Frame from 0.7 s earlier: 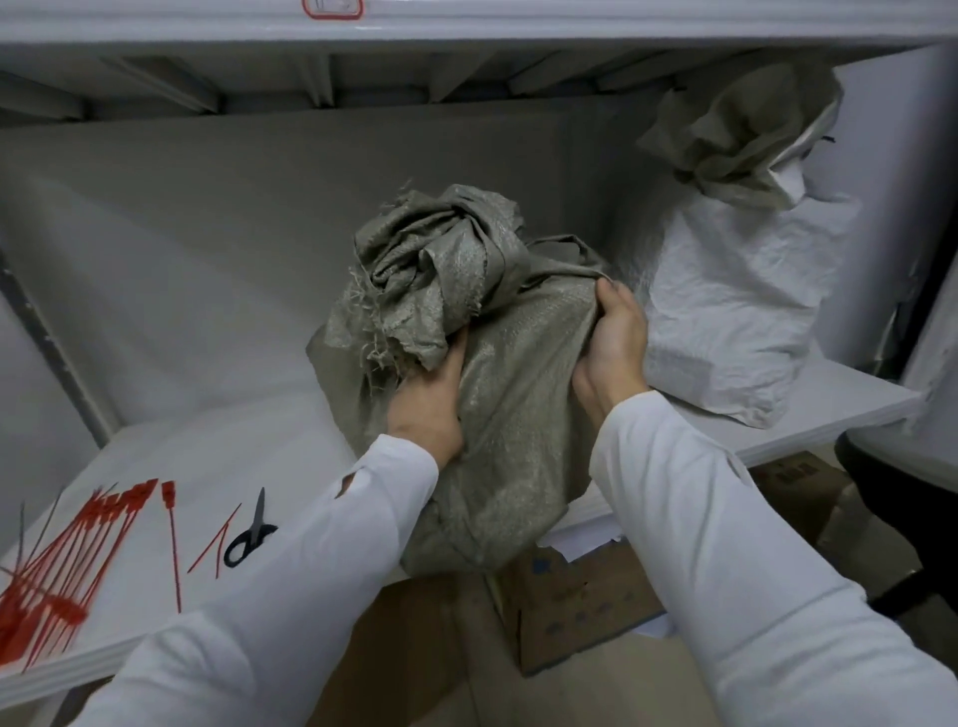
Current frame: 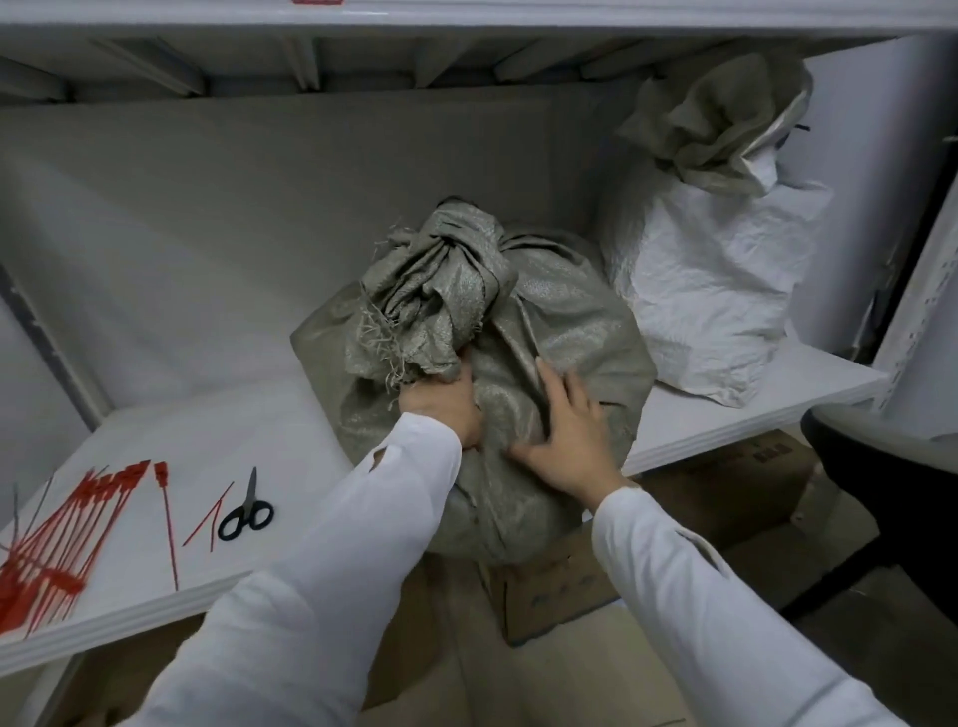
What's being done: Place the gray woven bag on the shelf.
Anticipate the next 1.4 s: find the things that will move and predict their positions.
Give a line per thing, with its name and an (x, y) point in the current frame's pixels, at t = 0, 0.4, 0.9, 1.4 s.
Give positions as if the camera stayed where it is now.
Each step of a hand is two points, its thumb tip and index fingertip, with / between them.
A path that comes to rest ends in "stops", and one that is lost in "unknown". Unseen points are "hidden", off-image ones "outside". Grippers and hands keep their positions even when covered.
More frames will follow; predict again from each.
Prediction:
gray woven bag: (479, 375) (473, 406) (467, 416) (466, 420)
left hand: (487, 431)/(467, 354) (482, 442)/(476, 400) (459, 590)/(455, 488) (458, 589)/(436, 508)
right hand: (502, 447)/(540, 359) (494, 521)/(522, 433) (521, 527)/(536, 527) (509, 526)/(526, 523)

